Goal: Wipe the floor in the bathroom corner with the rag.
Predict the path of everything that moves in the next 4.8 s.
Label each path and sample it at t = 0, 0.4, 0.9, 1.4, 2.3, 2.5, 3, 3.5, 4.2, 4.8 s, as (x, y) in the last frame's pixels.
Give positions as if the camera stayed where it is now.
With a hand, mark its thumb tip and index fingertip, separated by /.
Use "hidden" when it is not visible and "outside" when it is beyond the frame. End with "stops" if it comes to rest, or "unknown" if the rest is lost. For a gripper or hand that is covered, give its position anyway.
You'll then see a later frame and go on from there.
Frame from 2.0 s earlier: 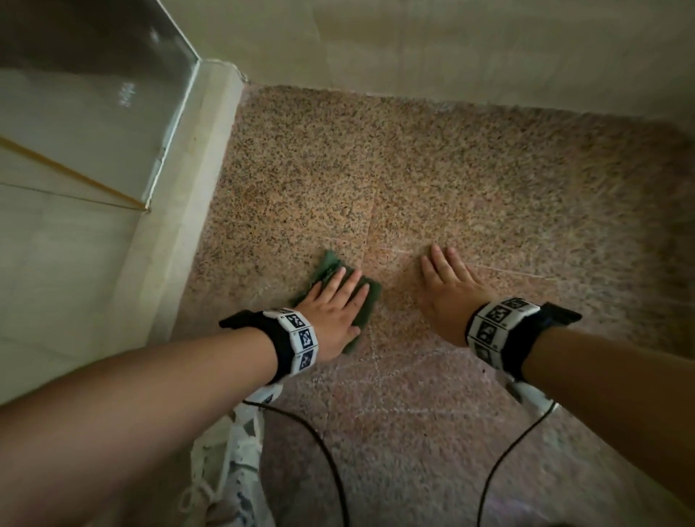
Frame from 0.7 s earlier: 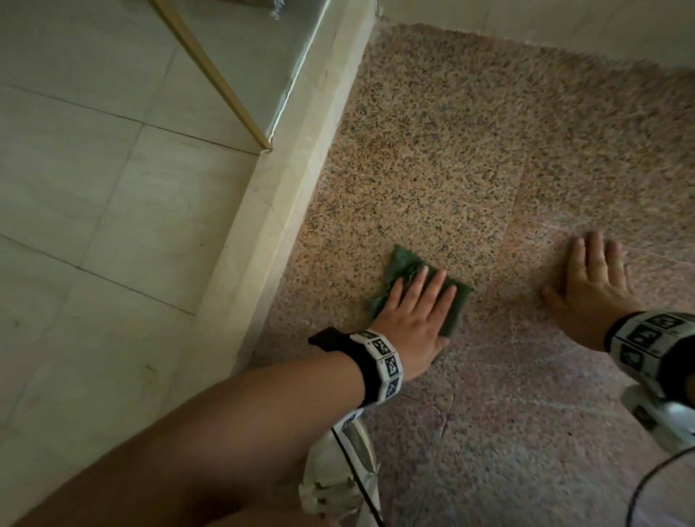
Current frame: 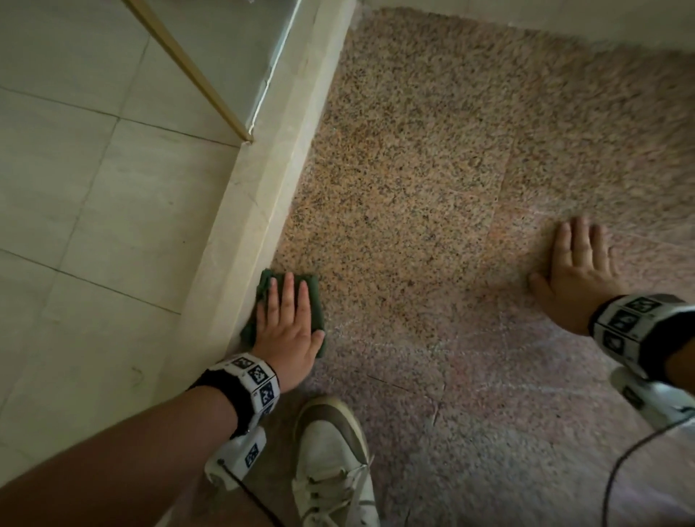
green rag: (286, 312) (462, 295) (400, 225) (479, 289) (458, 223) (531, 320) (546, 256) (465, 200) (451, 262) (454, 357)
left hand: (319, 329)/(299, 286) (474, 346)/(493, 296) (427, 245)/(422, 198) (503, 336)/(512, 283) (490, 255)/(485, 204) (535, 381)/(563, 339) (564, 308)/(579, 259) (499, 229)/(491, 181) (482, 301)/(477, 249) (475, 398)/(483, 345)
right hand: (531, 274)/(566, 228) (524, 294)/(555, 242) (511, 306)/(549, 252) (524, 352)/(557, 287) (556, 368)/(631, 310) (556, 365)/(627, 310) (557, 368)/(630, 312) (558, 370)/(636, 311) (557, 372)/(630, 312) (561, 374)/(628, 312)

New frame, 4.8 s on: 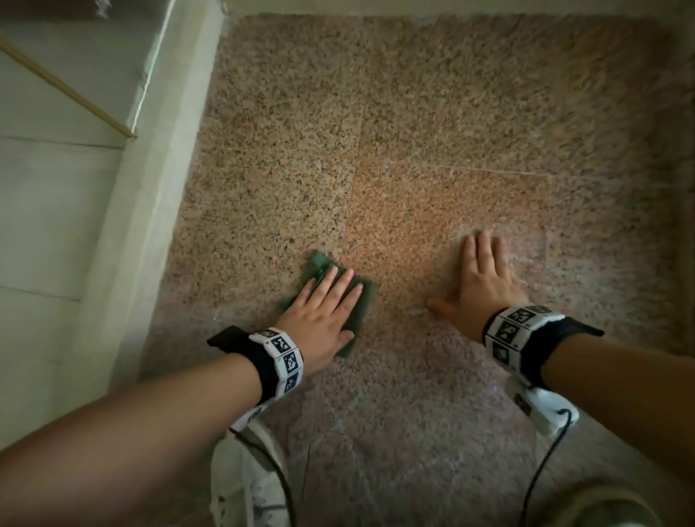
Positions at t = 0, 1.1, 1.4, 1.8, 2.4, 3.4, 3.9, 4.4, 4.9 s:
green rag: (331, 299) (246, 260) (350, 290) (311, 247) (342, 226) (412, 261) (472, 249) (534, 258) (500, 286)
left hand: (355, 332)/(356, 284) (281, 270)/(258, 234) (373, 319)/(377, 273) (345, 266)/(331, 222) (372, 244)/(357, 200) (372, 318)/(358, 237) (376, 279)/(372, 229) (371, 280)/(371, 231) (371, 278)/(370, 231)
right hand: (426, 298)/(473, 234) (427, 302)/(472, 237) (425, 302)/(471, 237) (426, 302)/(471, 237) (425, 301)/(472, 235) (375, 280)/(406, 235) (428, 265)/(464, 225) (490, 266)/(538, 235) (460, 302)/(498, 261)

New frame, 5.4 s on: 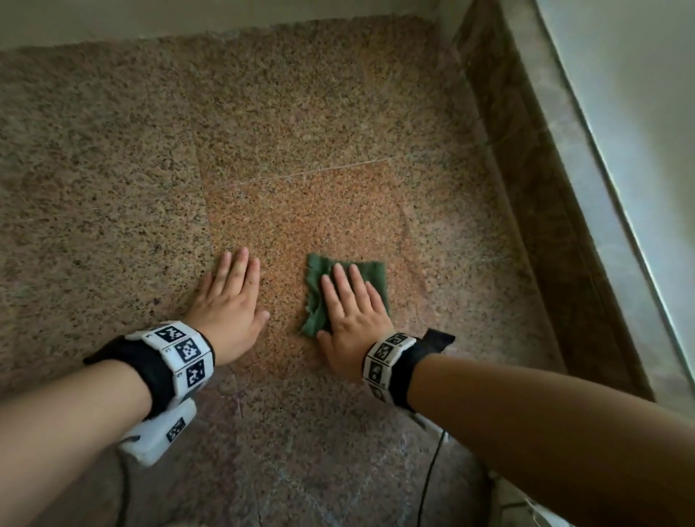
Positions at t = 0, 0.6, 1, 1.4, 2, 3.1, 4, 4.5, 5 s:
green rag: (344, 297) (423, 259) (418, 239) (505, 293) (396, 225) (488, 247) (491, 275) (400, 302) (402, 304)
left hand: (267, 306)/(250, 257) (355, 298)/(334, 239) (356, 298)/(334, 240) (356, 298)/(335, 242) (355, 299)/(335, 240) (357, 298)/(334, 239) (354, 296)/(336, 240) (353, 297)/(344, 247) (361, 348)/(349, 301)
right hand: (319, 332)/(328, 275) (386, 273)/(427, 237) (394, 259)/(415, 215) (469, 290)/(511, 287) (366, 251)/(382, 203) (462, 266)/(492, 229) (464, 290)/(491, 259) (362, 335)/(384, 287) (388, 337)/(383, 291)

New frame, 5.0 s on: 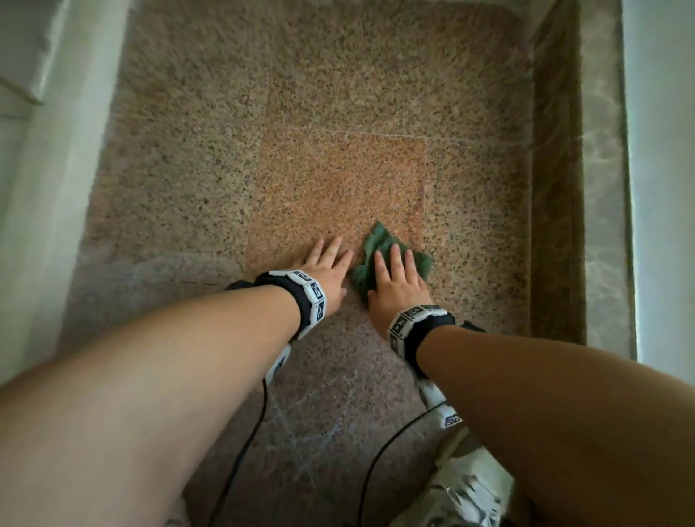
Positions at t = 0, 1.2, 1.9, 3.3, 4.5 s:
green rag: (391, 265) (422, 328) (420, 318) (376, 333) (450, 313)
left hand: (343, 288)/(349, 249) (298, 340)/(318, 278) stops
right hand: (369, 288)/(379, 250) (402, 346)/(438, 320) (402, 333)/(433, 303) (332, 359)/(368, 326) (451, 319)/(474, 298)

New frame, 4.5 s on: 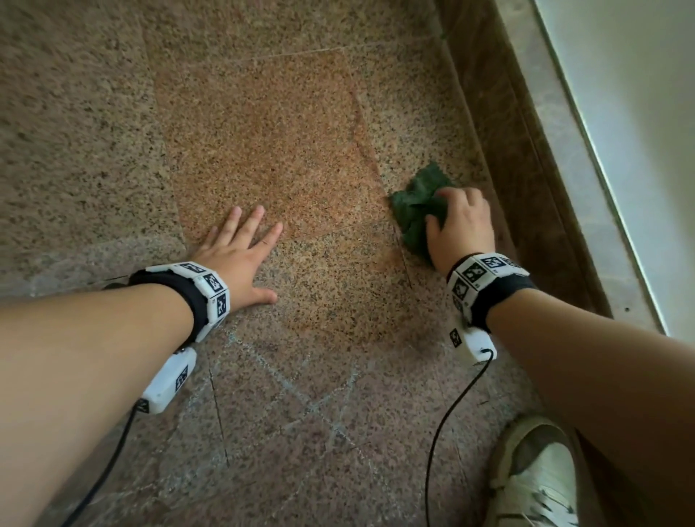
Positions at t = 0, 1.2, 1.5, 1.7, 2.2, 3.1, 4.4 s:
green rag: (427, 211) (345, 266) (307, 296) (315, 350) (418, 264) (326, 247) (397, 307)
left hand: (279, 299)/(278, 222) (278, 297)/(279, 222) (276, 296)/(278, 222) (278, 295)/(277, 222) (287, 299)/(278, 222) (283, 298)/(279, 221) (294, 321)/(287, 231)
right hand: (431, 215)/(444, 188) (338, 274)/(365, 236) (306, 314)/(313, 264) (323, 372)/(322, 322) (400, 277)/(440, 248) (303, 256)/(332, 215) (388, 314)/(415, 274)

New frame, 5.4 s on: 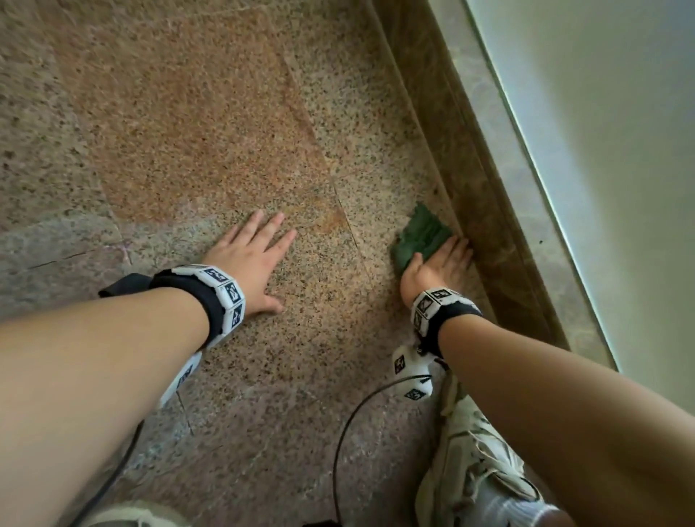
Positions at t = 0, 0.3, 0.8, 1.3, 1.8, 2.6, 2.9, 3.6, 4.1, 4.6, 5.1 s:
green rag: (426, 243) (351, 277) (363, 216) (218, 239) (188, 257) (153, 247) (154, 248) (112, 242) (211, 252) outside outside
left hand: (288, 309)/(293, 226) (285, 307)/(293, 225) (281, 307)/(290, 229) (208, 301)/(195, 217) (219, 288)/(226, 241) (191, 258)/(182, 208) (193, 272)/(196, 226) (152, 248)/(138, 204) (238, 278)/(244, 229) outside (28, 263)/outside
right hand: (415, 256)/(455, 240) (332, 293)/(372, 259) (350, 228)/(384, 196) (195, 272)/(209, 217) (250, 257)/(268, 203) (248, 268)/(266, 204) (248, 268)/(266, 204) (247, 267)/(266, 204) (250, 266)/(266, 205) (244, 267)/(268, 208) (180, 281)/(215, 219)

